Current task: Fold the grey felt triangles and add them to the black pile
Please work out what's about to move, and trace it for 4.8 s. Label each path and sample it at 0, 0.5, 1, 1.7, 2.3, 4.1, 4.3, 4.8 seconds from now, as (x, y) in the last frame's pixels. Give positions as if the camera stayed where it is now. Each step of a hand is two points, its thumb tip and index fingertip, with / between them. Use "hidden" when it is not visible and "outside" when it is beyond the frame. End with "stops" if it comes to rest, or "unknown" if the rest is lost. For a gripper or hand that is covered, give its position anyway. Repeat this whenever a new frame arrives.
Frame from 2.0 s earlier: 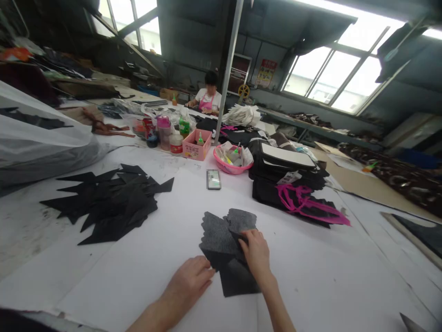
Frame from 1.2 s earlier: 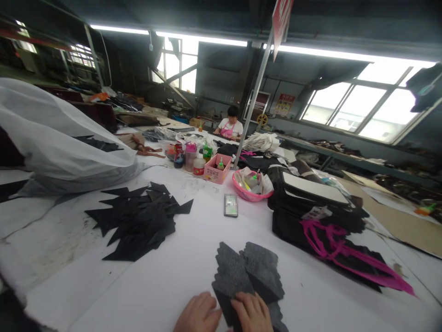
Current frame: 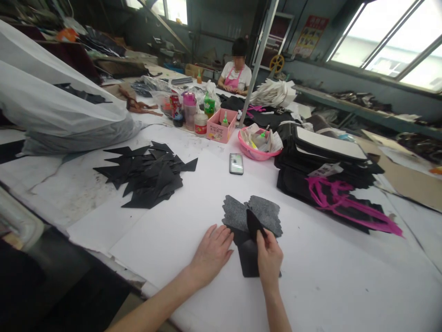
grey felt triangle: (254, 227) (218, 270) (202, 288) (195, 284) (191, 288) (195, 283) (193, 288) (193, 288)
left hand: (233, 247)/(235, 235) (205, 238)/(207, 238) (196, 281)/(197, 280) (191, 273)/(192, 276) (188, 276)/(196, 267) (187, 276)/(196, 269) stops
right hand: (260, 233)/(260, 229) (235, 290)/(228, 274) (215, 299)/(212, 292) (202, 274)/(206, 269) (203, 279)/(200, 277) (205, 281)/(197, 271) stops

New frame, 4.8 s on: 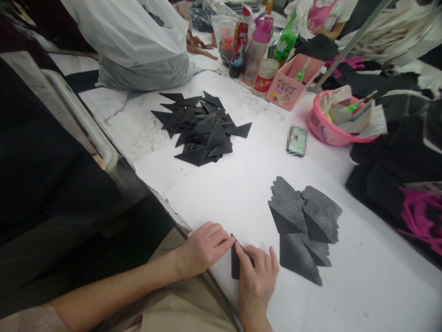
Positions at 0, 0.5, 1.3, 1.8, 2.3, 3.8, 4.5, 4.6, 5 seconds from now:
grey felt triangle: (236, 260) (237, 261) (240, 264) (241, 266) (241, 269) (242, 257) (239, 249) stops
left hand: (229, 244)/(234, 241) (229, 247)/(235, 241) (228, 251)/(238, 243) (231, 256)/(243, 249) (232, 256)/(242, 250) (238, 263)/(249, 256) (240, 272)/(253, 266) (240, 271)/(253, 266) (243, 274)/(255, 270)
right hand: (243, 256)/(236, 244) (244, 255)/(236, 244) (252, 267)/(243, 252) (255, 267)/(249, 261) (261, 277)/(247, 260) (261, 279)/(252, 269) (261, 281)/(255, 273) (261, 280)/(258, 273) (264, 283)/(257, 276)

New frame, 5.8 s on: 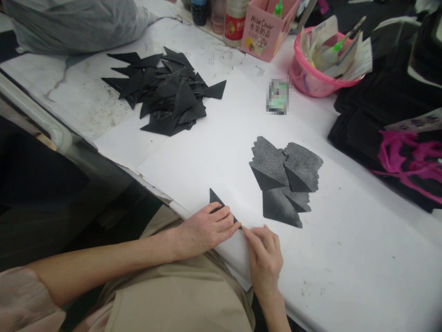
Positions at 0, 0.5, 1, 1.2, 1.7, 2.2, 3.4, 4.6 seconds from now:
grey felt triangle: (222, 207) (222, 207) (224, 212) (227, 217) (223, 216) (223, 216) (217, 217) (192, 131)
left hand: (228, 230)/(240, 224) (228, 229)/(240, 224) (224, 224)/(234, 218) (218, 218)/(228, 213) (214, 216)/(226, 210) (215, 210)/(221, 203) (224, 212)/(224, 209) (187, 143)/(191, 143)
right hand: (251, 237)/(244, 228) (253, 239)/(242, 230) (242, 233)/(238, 221) (246, 239)/(242, 226) (236, 228)/(231, 215) (251, 243)/(245, 231) (230, 221)/(227, 220) (277, 226)/(275, 223)

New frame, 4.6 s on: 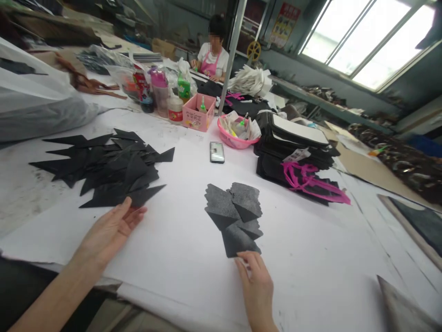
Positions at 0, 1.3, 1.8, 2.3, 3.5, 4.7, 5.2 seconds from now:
grey felt triangle: (238, 243) (226, 216) (213, 239) (194, 272) (189, 281) stops
left hand: (138, 208)/(143, 207) (224, 225)/(226, 218) (221, 224)/(222, 222) (179, 270)/(179, 277) (179, 269)/(187, 258) (179, 271)/(185, 261) (178, 270)/(182, 264)
right hand: (237, 260)/(237, 258) (231, 216)/(229, 212) unknown

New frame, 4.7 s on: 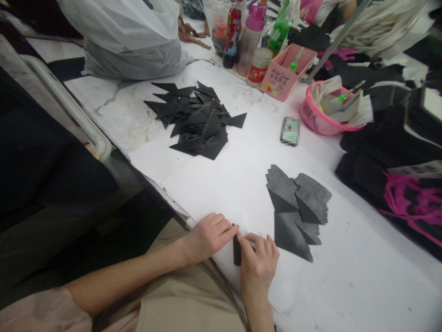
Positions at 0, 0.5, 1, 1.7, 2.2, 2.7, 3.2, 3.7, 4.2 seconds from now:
grey felt triangle: (238, 248) (238, 248) (234, 245) (237, 248) (238, 249) (240, 252) (244, 254) (246, 254) (241, 245)
left hand: (231, 234)/(238, 228) (231, 233)/(235, 229) (229, 233)/(235, 228) (226, 236)/(236, 230) (228, 240)/(239, 234) (230, 242)/(242, 238) (237, 250)/(247, 244) (239, 257)/(250, 250) (238, 248)/(248, 244)
right hand: (244, 240)/(237, 232) (244, 241)/(237, 232) (241, 236)/(234, 228) (250, 249)/(241, 240) (250, 249)/(243, 243) (257, 260)/(248, 251) (260, 265)/(252, 258) (263, 270)/(256, 264) (258, 261)/(250, 253)

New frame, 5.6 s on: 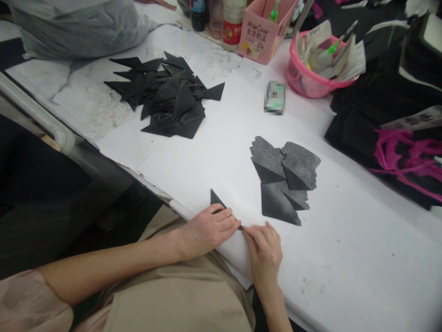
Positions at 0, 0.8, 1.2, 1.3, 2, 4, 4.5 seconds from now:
grey felt triangle: (224, 210) (223, 209) (223, 209) (223, 209) (224, 216) (195, 137) (195, 137)
left hand: (231, 229)/(241, 223) (230, 233)/(242, 226) (231, 234)/(243, 227) (230, 233)/(241, 226) (213, 211)/(223, 203) (178, 151)/(175, 142) (202, 170)/(203, 161)
right hand: (248, 232)/(245, 229) (253, 237)/(243, 229) (253, 240)/(246, 230) (251, 238)/(246, 228) (248, 240)/(244, 228) (295, 173)/(295, 169) (302, 175)/(298, 172)

